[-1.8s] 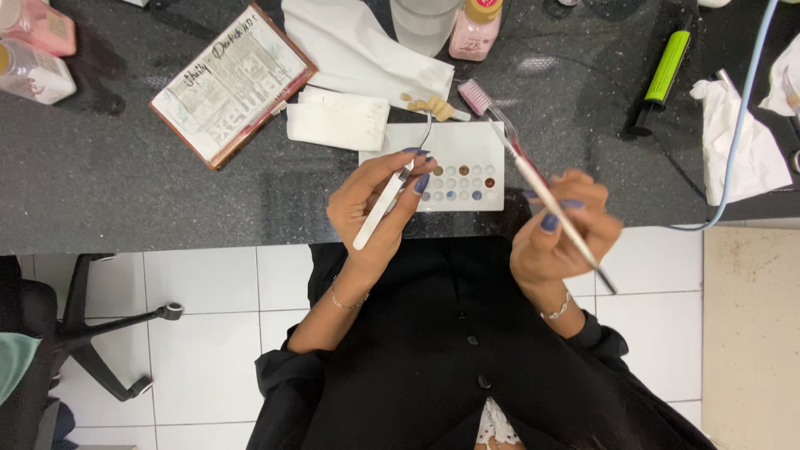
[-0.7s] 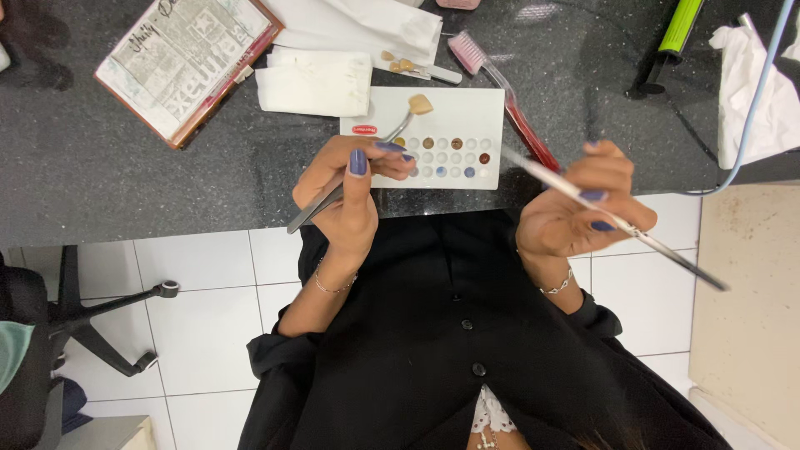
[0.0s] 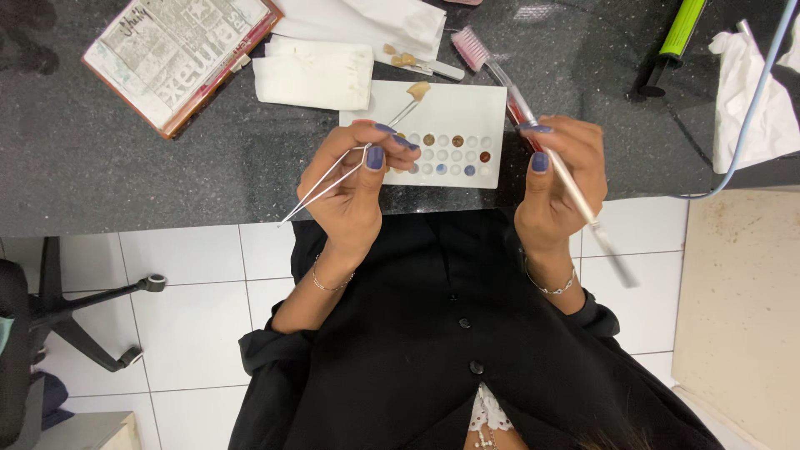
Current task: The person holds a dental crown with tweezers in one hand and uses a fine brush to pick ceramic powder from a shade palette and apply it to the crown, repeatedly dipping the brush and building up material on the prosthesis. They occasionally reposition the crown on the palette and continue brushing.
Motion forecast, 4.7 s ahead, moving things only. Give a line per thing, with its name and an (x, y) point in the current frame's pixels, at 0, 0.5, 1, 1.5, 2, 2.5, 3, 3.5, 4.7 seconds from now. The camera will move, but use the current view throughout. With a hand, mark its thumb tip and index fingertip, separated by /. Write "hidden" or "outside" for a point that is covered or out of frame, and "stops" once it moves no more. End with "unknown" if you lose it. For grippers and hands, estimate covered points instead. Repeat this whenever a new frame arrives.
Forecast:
curved metal tweezers: (350, 160) (349, 176) (340, 231) (357, 200) (360, 204) (366, 204) (374, 206) (378, 207) (385, 211)
fine white and black brush: (574, 191) (642, 162) (617, 187) (599, 206) (589, 198) (584, 197) (590, 199) (564, 211) (550, 217)
beige dental crown: (419, 90) (408, 99) (404, 157) (418, 116) (425, 123) (431, 125) (439, 135) stops
left hand: (379, 151)/(384, 130) (379, 159)/(387, 149) (376, 209)/(382, 197) (394, 174)/(394, 162) (399, 177)/(398, 165) (407, 174)/(405, 162) (414, 176)/(414, 166) (420, 177)/(418, 168) (424, 179)/(423, 167)
right hand: (538, 155)/(537, 137) (550, 145)/(538, 148) (535, 149)/(532, 147) (516, 176)/(514, 172) (500, 171)/(502, 169) (499, 170)/(502, 168) (506, 172)/(507, 171) (522, 190)/(529, 177) (501, 187)/(507, 177)

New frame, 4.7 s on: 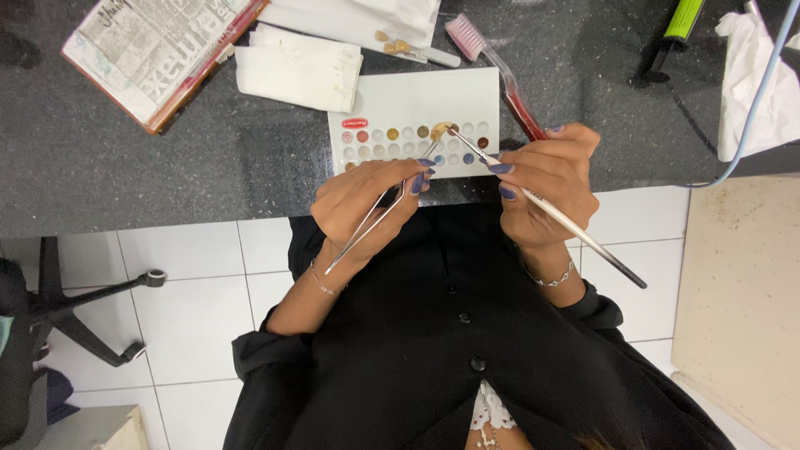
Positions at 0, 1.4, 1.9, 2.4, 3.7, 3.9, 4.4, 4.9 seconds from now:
curved metal tweezers: (381, 205) (387, 201) (375, 202) (370, 190) (335, 157) stops
fine white and black brush: (550, 209) (550, 216) (602, 217) (586, 207) (544, 219) (521, 228) (523, 223) (525, 222)
beige dental crown: (440, 130) (441, 129) (436, 130) (428, 109) (432, 127) stops
left hand: (421, 172)/(419, 160) (423, 170)/(417, 163) (412, 171)/(408, 156) (403, 159)/(406, 143) (367, 145)/(386, 140) (365, 145)/(384, 142) (367, 143)/(386, 141) (372, 142)/(387, 142)
right hand: (499, 179)/(506, 169) (499, 175)/(502, 168) (531, 191)/(526, 172) (510, 173)/(516, 170) (515, 208)/(519, 204) (493, 218)/(493, 212) (495, 198)/(495, 205) (491, 201)/(494, 200)

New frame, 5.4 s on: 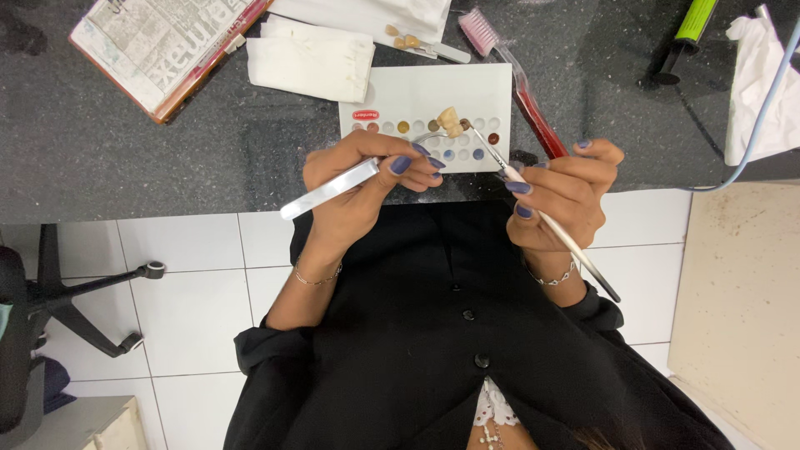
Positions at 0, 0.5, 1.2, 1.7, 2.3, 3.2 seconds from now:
curved metal tweezers: (362, 172) (367, 181) (371, 190) (375, 187) (375, 193) (363, 181)
fine white and black brush: (545, 215) (558, 219) (556, 226) (558, 217) (559, 218) (586, 192)
beige dental crown: (450, 121) (453, 125) (454, 131) (455, 131) (458, 139) (442, 114)
left hand: (402, 154)/(410, 150) (410, 165)/(418, 163) (414, 176)/(419, 173) (417, 173)/(422, 171) (418, 181)/(425, 176) (399, 171)/(410, 156)
right hand: (517, 198)/(516, 192) (524, 199)/(521, 190) (524, 200)/(519, 194) (523, 194)/(521, 186) (526, 200)/(520, 186) (558, 177)/(565, 164)

